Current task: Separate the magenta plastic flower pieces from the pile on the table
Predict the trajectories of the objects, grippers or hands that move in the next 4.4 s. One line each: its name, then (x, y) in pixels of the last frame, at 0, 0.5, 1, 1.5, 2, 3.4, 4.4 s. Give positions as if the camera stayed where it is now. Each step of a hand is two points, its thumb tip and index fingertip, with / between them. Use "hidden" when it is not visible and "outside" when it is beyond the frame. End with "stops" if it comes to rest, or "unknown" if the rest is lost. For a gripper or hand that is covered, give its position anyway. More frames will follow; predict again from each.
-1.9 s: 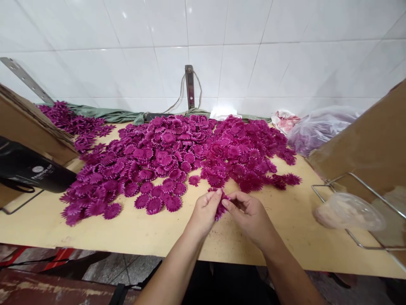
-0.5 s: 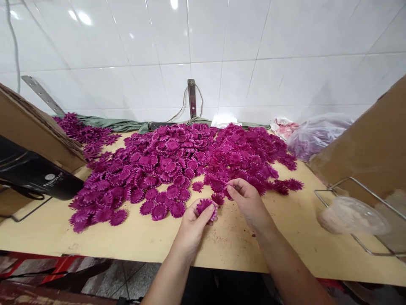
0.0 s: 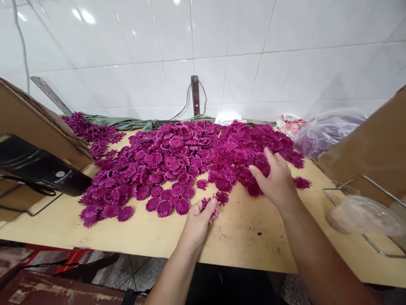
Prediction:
magenta plastic flower stack: (210, 208) (219, 204) (222, 201) (216, 204) (223, 203) (249, 210) (227, 208)
left hand: (219, 197)/(215, 209) (225, 200)/(221, 214) (229, 201)/(220, 217) (222, 199)/(217, 211) (226, 197)/(216, 215) (247, 206)/(247, 213) (221, 187)/(218, 194)
right hand: (248, 167)/(256, 152) (222, 192)/(224, 200) (228, 171)/(230, 180) (230, 182)/(224, 179) (231, 186)/(231, 190) (245, 199)/(250, 203) (222, 223)/(227, 241)

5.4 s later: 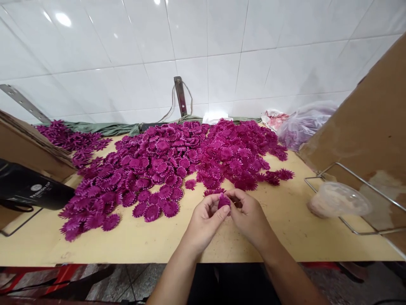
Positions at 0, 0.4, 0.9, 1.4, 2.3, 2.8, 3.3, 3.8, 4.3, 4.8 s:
magenta plastic flower stack: (224, 202) (222, 199) (224, 208) (261, 197) (246, 163) hidden hidden hidden hidden hidden
magenta plastic flower stack: hidden hidden hidden hidden hidden hidden (161, 165) (181, 176) (221, 209) (223, 209)
left hand: (232, 206)/(228, 197) (223, 200)/(225, 190) (224, 202)/(224, 209) (210, 181)/(207, 183) (240, 174)/(236, 162) (174, 181)/(175, 174) (159, 160)/(157, 160) (183, 171)/(182, 170) (219, 201)/(210, 217) (226, 198)/(219, 213)
right hand: (223, 201)/(219, 199) (223, 199)/(220, 206) (225, 201)/(230, 215) (260, 192)/(259, 205) (254, 162)/(252, 159) (216, 203)/(209, 200) (225, 193)/(217, 190) (208, 194)/(207, 188) (223, 208)/(229, 222) (222, 210)/(216, 206)

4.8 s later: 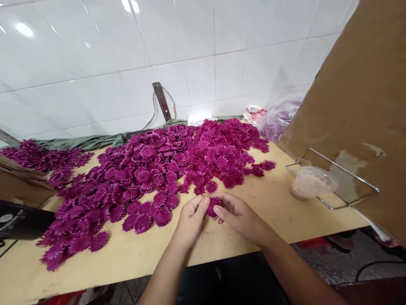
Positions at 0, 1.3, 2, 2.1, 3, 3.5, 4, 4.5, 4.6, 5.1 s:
magenta plastic flower stack: (213, 207) (312, 179) (239, 174) (234, 177) (221, 182) (221, 181) (218, 179) (225, 183) stops
left hand: (213, 196)/(210, 212) (215, 204)/(216, 217) (237, 181)/(238, 174) (235, 179)/(237, 180) (219, 174)/(213, 186) (219, 173)/(217, 185) (216, 169)/(215, 183) (226, 174)/(216, 186) (226, 174)/(216, 187) (222, 173)/(223, 185)
right hand: (212, 208)/(206, 206) (318, 180)/(310, 186) (243, 172)/(246, 181) (236, 174)/(240, 183) (217, 185)/(217, 176) (223, 176)/(227, 185) (220, 171)/(223, 181) (224, 177)/(227, 179) (224, 179)/(223, 186) (225, 186)/(221, 186)

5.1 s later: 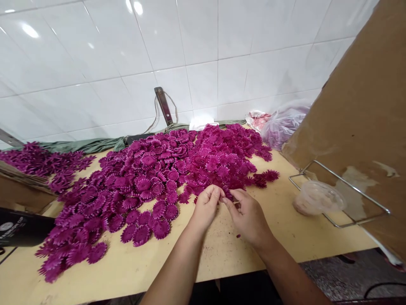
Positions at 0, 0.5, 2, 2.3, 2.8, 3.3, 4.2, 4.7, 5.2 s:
left hand: (222, 186)/(223, 197) (231, 197)/(231, 186) (226, 190)/(224, 185) (229, 190)/(226, 195) (220, 184)/(222, 200) (229, 190)/(226, 199) (236, 197)/(232, 205) (228, 191)/(225, 200) (222, 185)/(223, 198)
right hand: (225, 198)/(222, 198) (231, 189)/(234, 202) (232, 187)/(234, 187) (226, 192)/(224, 186) (217, 198)/(215, 188) (230, 189)/(225, 183) (241, 164)/(244, 169) unknown

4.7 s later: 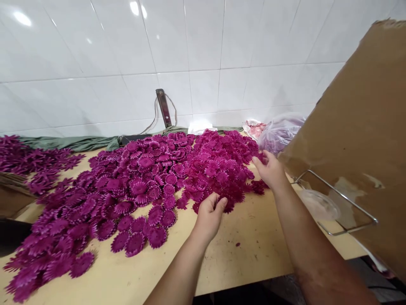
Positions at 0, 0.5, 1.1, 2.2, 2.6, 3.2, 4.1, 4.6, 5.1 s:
left hand: (229, 197)/(225, 207) (224, 191)/(223, 204) (230, 198)/(225, 204) (231, 200)/(228, 203) (223, 191)/(219, 205) (236, 207)/(233, 210) (237, 207)/(234, 210) (228, 195)/(223, 207) (236, 205)/(233, 211)

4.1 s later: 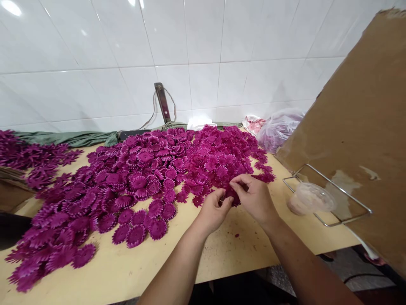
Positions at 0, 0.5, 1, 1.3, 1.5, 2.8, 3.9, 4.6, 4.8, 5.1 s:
magenta plastic flower stack: (231, 197) (225, 195) (229, 201) (228, 199) (225, 196) (220, 193) (223, 195) (232, 206) (227, 195) (220, 193)
left hand: (237, 200)/(234, 203) (228, 188)/(223, 200) (236, 197)/(232, 204) (234, 196)/(234, 196) (230, 191)/(228, 197) (227, 189)/(220, 197) (226, 187)/(222, 197) (235, 198)/(232, 205) (233, 193)/(231, 194) (225, 187)/(220, 195)
right hand: (233, 181)/(230, 185) (229, 182)/(224, 178) (242, 169)/(239, 172) (251, 162)/(248, 151) (225, 193)/(222, 188) (236, 173)/(236, 164) (234, 171)/(234, 162) (247, 160)/(243, 161) (243, 163)/(244, 151) (219, 194)/(217, 187)

